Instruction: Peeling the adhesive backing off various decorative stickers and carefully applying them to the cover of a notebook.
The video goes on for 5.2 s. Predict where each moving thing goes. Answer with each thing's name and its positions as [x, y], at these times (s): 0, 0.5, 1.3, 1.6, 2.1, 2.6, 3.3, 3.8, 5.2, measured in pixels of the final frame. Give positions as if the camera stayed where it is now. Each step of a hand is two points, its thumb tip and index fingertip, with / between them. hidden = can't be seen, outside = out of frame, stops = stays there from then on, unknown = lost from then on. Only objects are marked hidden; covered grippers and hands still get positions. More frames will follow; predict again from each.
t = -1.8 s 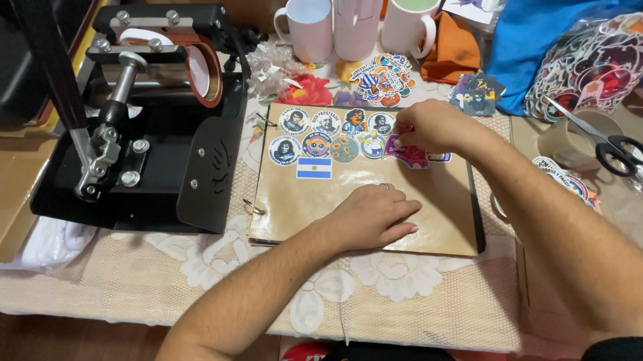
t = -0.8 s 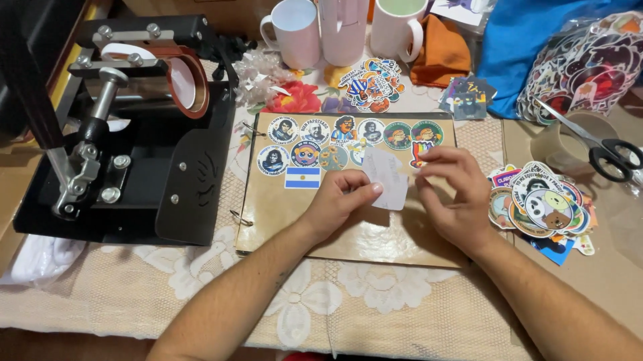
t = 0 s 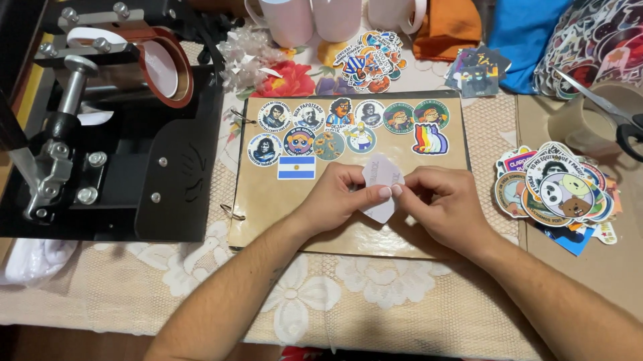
pink and purple cartoon sticker with text: [382, 188] [391, 184] [408, 191] [401, 199] [398, 196] [412, 190] [562, 190] stops
round sunflower sticker: [329, 145] [329, 145] [329, 145] [329, 145] [329, 145] [329, 145] [329, 145] [314, 144] [323, 145]
left hand: [389, 193]/[392, 186] [380, 189]/[389, 194] [358, 164]/[375, 157] [358, 162]/[380, 164] [378, 172]/[383, 181] [371, 162]/[375, 184] [402, 239]/[408, 231] [405, 240]/[390, 241] [406, 235]/[407, 229]
right hand: [395, 185]/[395, 195] [406, 182]/[406, 190] [430, 180]/[421, 182] [430, 182]/[422, 188] [420, 161]/[417, 143] [422, 170]/[410, 158] [442, 181]/[441, 155] [330, 156]/[308, 135] [323, 141]/[321, 134]

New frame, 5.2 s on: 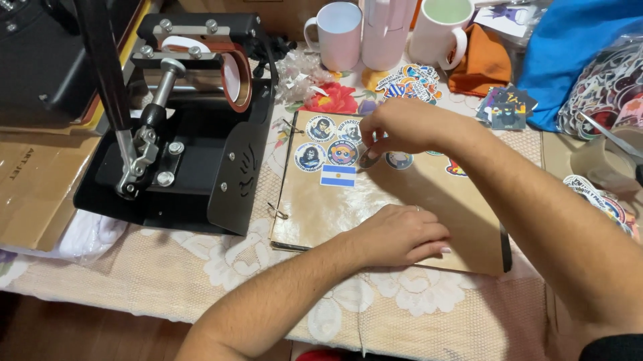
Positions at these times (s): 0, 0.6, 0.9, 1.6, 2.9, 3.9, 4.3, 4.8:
round sunflower sticker: [370, 157] [439, 196] [442, 183] [439, 184] [443, 195] [441, 199] [442, 199] [458, 188]
left hand: [446, 244]/[443, 240] [431, 206]/[427, 204] [417, 183]/[430, 179] [425, 184]/[429, 182] [435, 199]/[423, 211] [435, 203]/[419, 211] [434, 204]/[423, 211] [423, 195]/[436, 193]
right hand: [371, 153]/[368, 148] [454, 207]/[454, 200] [452, 195]/[460, 166] [433, 200]/[433, 199] [446, 191]/[440, 196] [445, 194]/[439, 197] [446, 195]/[440, 199] [462, 183]/[456, 187]

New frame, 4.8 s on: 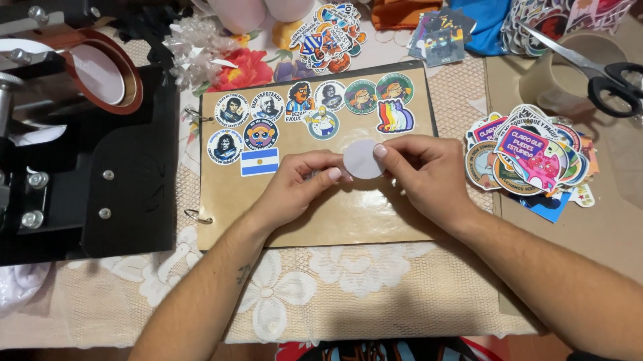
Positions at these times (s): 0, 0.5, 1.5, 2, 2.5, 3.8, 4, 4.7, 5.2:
round sunflower sticker: [364, 159] [378, 142] hidden hidden hidden [525, 157] stops
rainbow cats sticker: [395, 116] [395, 116] [395, 116] [389, 117] [390, 117] [350, 159] [347, 181] [340, 169] [341, 174]
left hand: [341, 169]/[357, 163] [343, 170]/[345, 173] [348, 183]/[358, 186] [346, 187]/[354, 193] [347, 190]/[349, 197] [322, 158]/[340, 153] [319, 160]/[337, 155] [334, 166]/[338, 171] [344, 177]/[343, 184]
right hand: [382, 146]/[377, 152] [396, 128]/[387, 135] [401, 153]/[385, 128] [390, 137]/[383, 96] [389, 102]/[393, 99] [364, 173]/[372, 179] [366, 197]/[363, 203] [356, 168]/[360, 188] [358, 165]/[362, 187]

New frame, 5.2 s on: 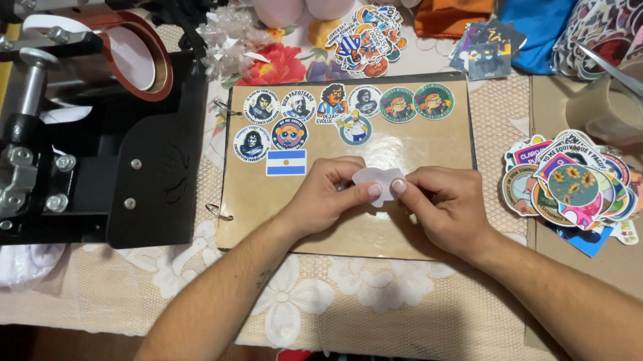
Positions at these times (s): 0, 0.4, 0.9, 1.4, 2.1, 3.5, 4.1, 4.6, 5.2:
rainbow cats sticker: [378, 186] [380, 187] [383, 188] [382, 180] [477, 152] [579, 188] stops
round green cartoon sticker: [433, 101] [433, 101] [433, 101] [433, 101] [433, 101] [452, 80] [376, 166] [371, 184] [375, 182]
left hand: [379, 189]/[377, 196] [382, 193]/[378, 200] [381, 189]/[382, 199] [347, 189]/[380, 183] [369, 178]/[384, 161] [381, 200]/[390, 198] [366, 172]/[367, 183] [378, 186]/[377, 192] [365, 187]/[370, 195]
right hand: [397, 178]/[398, 201] [396, 184]/[400, 204] [400, 182]/[400, 204] [401, 181]/[402, 201] [515, 176]/[506, 164] [468, 69]/[471, 84] [400, 156]/[394, 172] [385, 169]/[382, 186] [393, 165]/[386, 183]

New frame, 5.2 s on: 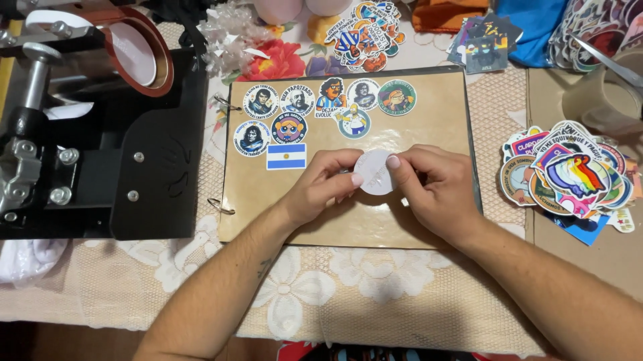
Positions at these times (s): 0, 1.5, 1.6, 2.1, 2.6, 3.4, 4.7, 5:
round green cartoon sticker: [376, 171] [372, 172] [372, 173] [385, 160] [406, 127] [578, 173] stops
round green cartoon sticker: [396, 97] [396, 97] [396, 97] [396, 97] [396, 97] [396, 97] [384, 136] [364, 168]
left hand: [366, 176]/[371, 185] [379, 178]/[378, 182] [378, 177]/[377, 183] [350, 176]/[377, 177] [367, 164]/[382, 160] [376, 188]/[384, 193] [367, 162]/[376, 171] [375, 170]/[373, 170]
right hand: [393, 154]/[387, 172] [391, 156]/[383, 174] [393, 156]/[385, 174] [402, 145]/[397, 162] [429, 123]/[419, 131] [383, 139]/[383, 101] [401, 126]/[395, 142] [379, 157]/[379, 171]

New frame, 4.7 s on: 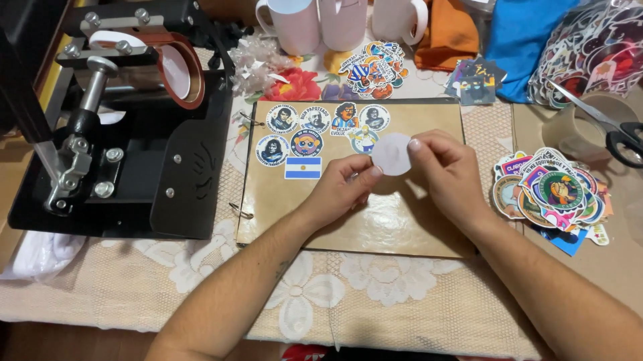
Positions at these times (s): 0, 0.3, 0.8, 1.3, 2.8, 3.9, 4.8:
round green cartoon sticker: [393, 153] [375, 180] [379, 177] [374, 181] [389, 175] hidden [537, 186]
left hand: [381, 172]/[387, 182] [387, 181]/[383, 182] [384, 176]/[388, 178] [386, 185]/[379, 184] [379, 179]/[383, 168] [404, 222]/[406, 209] [400, 221]/[398, 215]
right hand: [412, 142]/[406, 156] [393, 168]/[391, 181] [399, 160]/[395, 177] [394, 169]/[392, 182] [406, 160]/[404, 175] [473, 180]/[480, 169] [354, 157]/[348, 122]

